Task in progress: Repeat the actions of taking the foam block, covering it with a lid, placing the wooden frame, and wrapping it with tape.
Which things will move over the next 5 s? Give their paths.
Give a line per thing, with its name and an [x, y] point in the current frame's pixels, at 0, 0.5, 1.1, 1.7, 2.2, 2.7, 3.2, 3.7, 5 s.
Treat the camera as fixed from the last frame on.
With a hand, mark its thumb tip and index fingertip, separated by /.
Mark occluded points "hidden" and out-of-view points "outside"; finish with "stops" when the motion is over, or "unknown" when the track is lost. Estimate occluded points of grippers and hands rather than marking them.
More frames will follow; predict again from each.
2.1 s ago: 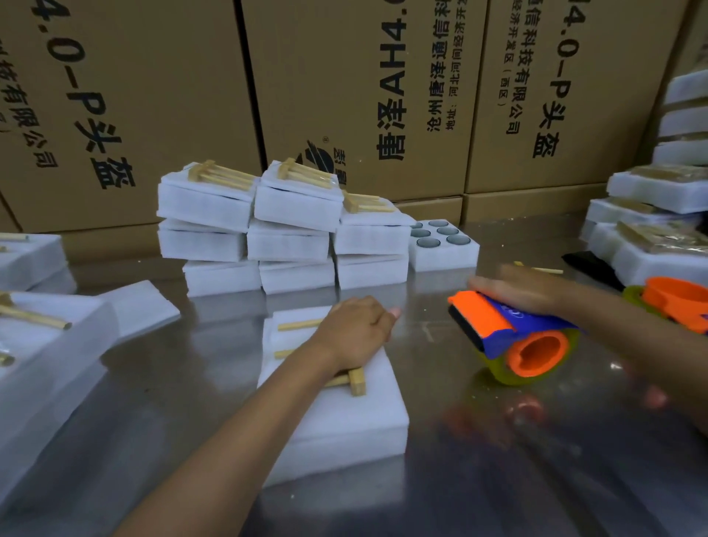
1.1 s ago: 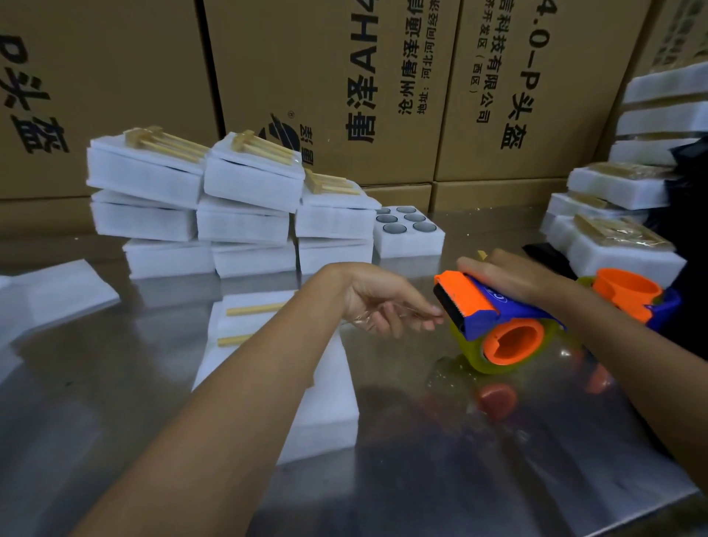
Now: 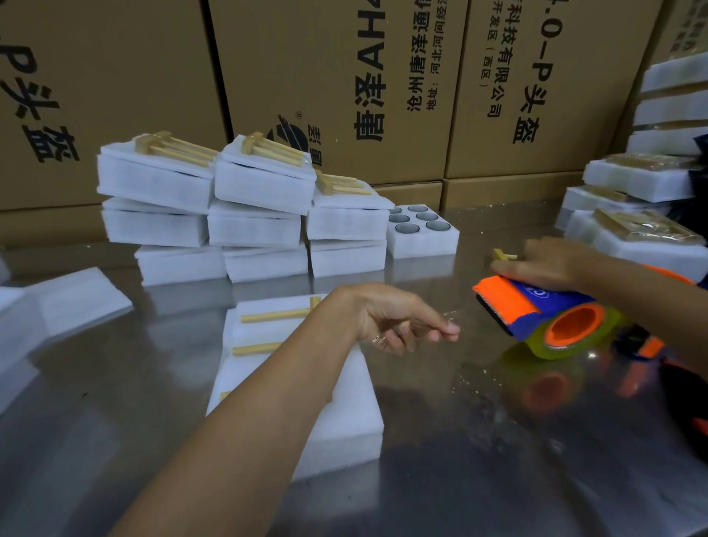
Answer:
orange and blue tape dispenser: [544, 316] [509, 334] [500, 320] [519, 285] [508, 330] [535, 326] stops
white foam block with lid and wooden frame: [301, 385] [301, 385] [301, 385] [301, 385] [301, 385] [301, 385] [301, 385] [301, 385] [209, 315]
strip of clear tape: [448, 318] [461, 305] [477, 289] [394, 303] [399, 289] [420, 285] [428, 311] [397, 349] hidden
left hand: [452, 332]/[448, 340] [450, 333]/[441, 337] [463, 315]/[449, 310] [428, 275]/[427, 275] [422, 263]/[429, 269] [435, 275]/[445, 285] [415, 270]/[421, 303] [290, 243]/[288, 227] [152, 298]/[176, 291]
right hand: [483, 258]/[518, 273] [460, 280]/[489, 278] [475, 274]/[491, 280] [499, 216]/[504, 250] [506, 293]/[533, 321] [465, 248]/[474, 242] [476, 301]/[463, 273] [432, 345]/[462, 356] [320, 290]/[317, 295]

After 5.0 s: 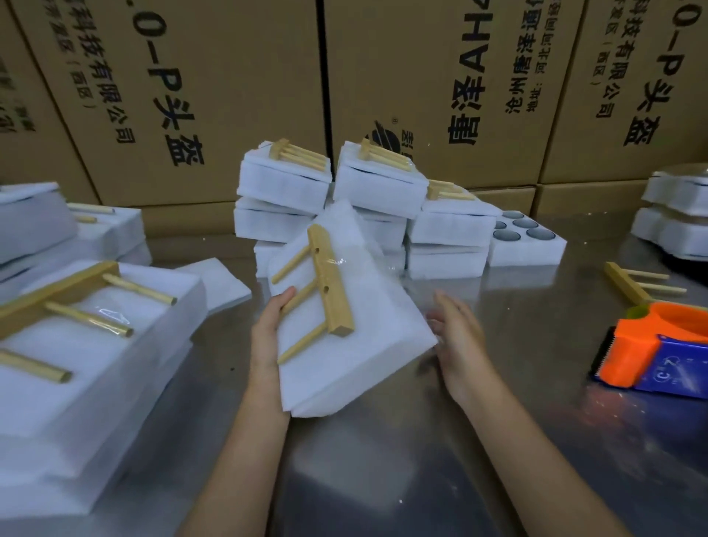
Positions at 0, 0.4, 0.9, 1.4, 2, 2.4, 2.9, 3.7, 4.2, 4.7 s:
white foam block with lid and wooden frame: [345, 310] [348, 312] [387, 325] [383, 333] [361, 325] [368, 315] [405, 314] [415, 297] stops
strip of clear tape: hidden [353, 268] [414, 296] [420, 314] hidden hidden hidden hidden hidden hidden
left hand: [302, 290]/[319, 286] [310, 290]/[327, 285] [346, 301]/[368, 303] [350, 304]/[357, 295] [327, 293]/[326, 292] [314, 293]/[332, 290] [372, 319]/[358, 291] [323, 311]/[334, 297] [329, 305]/[322, 307] [323, 302]/[318, 308]
right hand: [437, 294]/[431, 299] [494, 266]/[479, 266] [424, 314]/[431, 340] [409, 328]/[406, 340] [423, 295]/[384, 312] [411, 308]/[398, 309] [453, 306]/[444, 313] [478, 303]/[464, 309] [489, 250]/[495, 235] [510, 256]/[506, 242]

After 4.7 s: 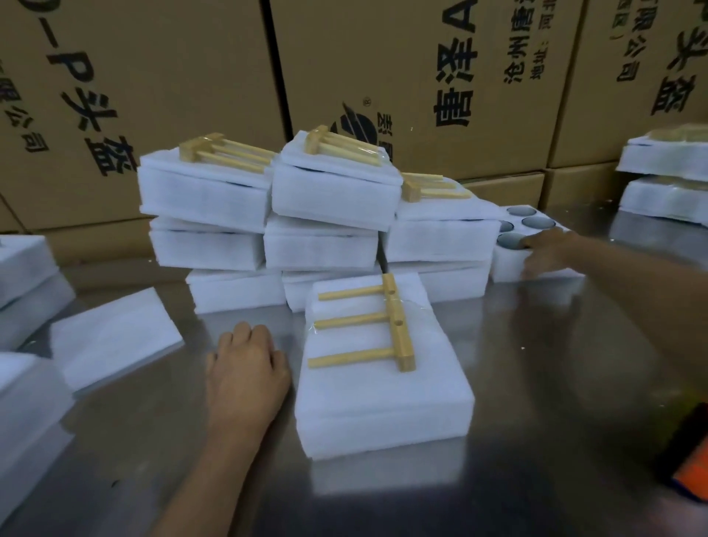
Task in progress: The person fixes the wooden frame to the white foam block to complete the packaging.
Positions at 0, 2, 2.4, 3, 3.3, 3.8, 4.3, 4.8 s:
white foam block holding six cups: [531, 244] [287, 521] [278, 515] [264, 507] [260, 528] outside outside [467, 451]
thin white foam lid: [115, 338] [115, 338] [115, 338] [75, 261] [222, 332] [290, 455] [406, 328] [437, 345]
left hand: [271, 349]/[266, 357] [208, 389]/[249, 386] unknown
right hand: [522, 265]/[516, 245] [122, 360]/[135, 320] unknown

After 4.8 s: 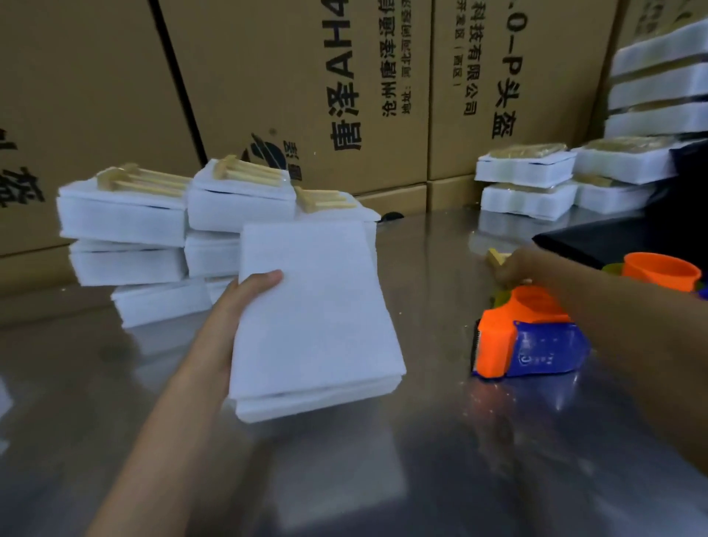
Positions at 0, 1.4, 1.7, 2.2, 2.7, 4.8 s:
orange and blue tape dispenser: [529, 337] [529, 337] [529, 337] [525, 344] [425, 329] [442, 352]
white foam block holding six cups: [317, 354] outside outside outside stops
thin white foam lid: [314, 308] [265, 466] [267, 467] [263, 478] stops
wooden frame with three pegs: [503, 260] [285, 420] [279, 414] [285, 426] stops
left hand: [282, 277]/[296, 275] [198, 439]/[231, 412] [164, 423]/[213, 414] [206, 371]/[193, 327] [358, 343]/[348, 299] [317, 358]/[292, 333]
right hand: [497, 280]/[510, 272] [261, 445]/[261, 356] [265, 400]/[272, 339] [539, 297]/[547, 339] [452, 225]/[455, 312] [372, 234]/[397, 295]

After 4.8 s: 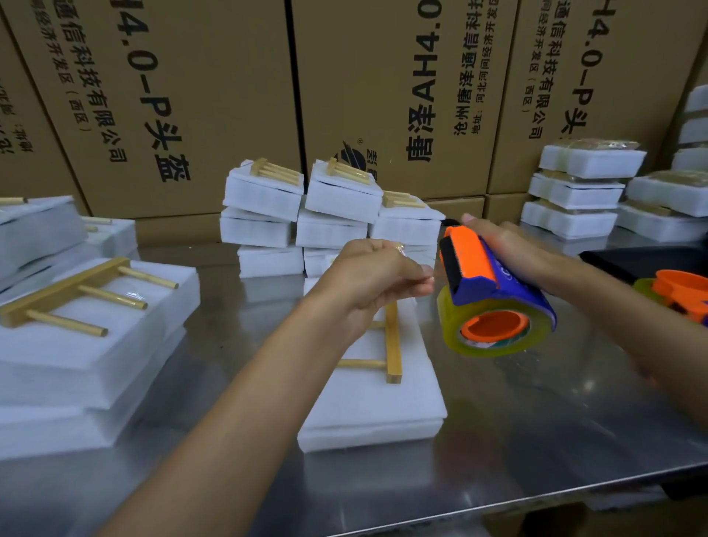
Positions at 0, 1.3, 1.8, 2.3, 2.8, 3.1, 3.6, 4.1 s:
orange and blue tape dispenser: [492, 293] [550, 331] [534, 340] [536, 340] [546, 336] [539, 342] [532, 314] [552, 320]
strip of clear tape: [426, 260] [323, 338] [343, 340] [340, 340] [343, 340] [344, 340] stops
left hand: [423, 275]/[412, 258] [218, 358]/[221, 341] [293, 358]/[296, 348] [285, 349]/[288, 331] [476, 308]/[455, 327] [469, 311]/[457, 324] [477, 306]/[472, 322] [472, 311]/[471, 325]
right hand: [455, 216]/[465, 260] [493, 273]/[509, 283] [491, 289]/[501, 287] [492, 288]/[508, 290] [498, 279]/[525, 302] [493, 286]/[517, 301] [514, 266]/[532, 291] [499, 331]/[498, 308]

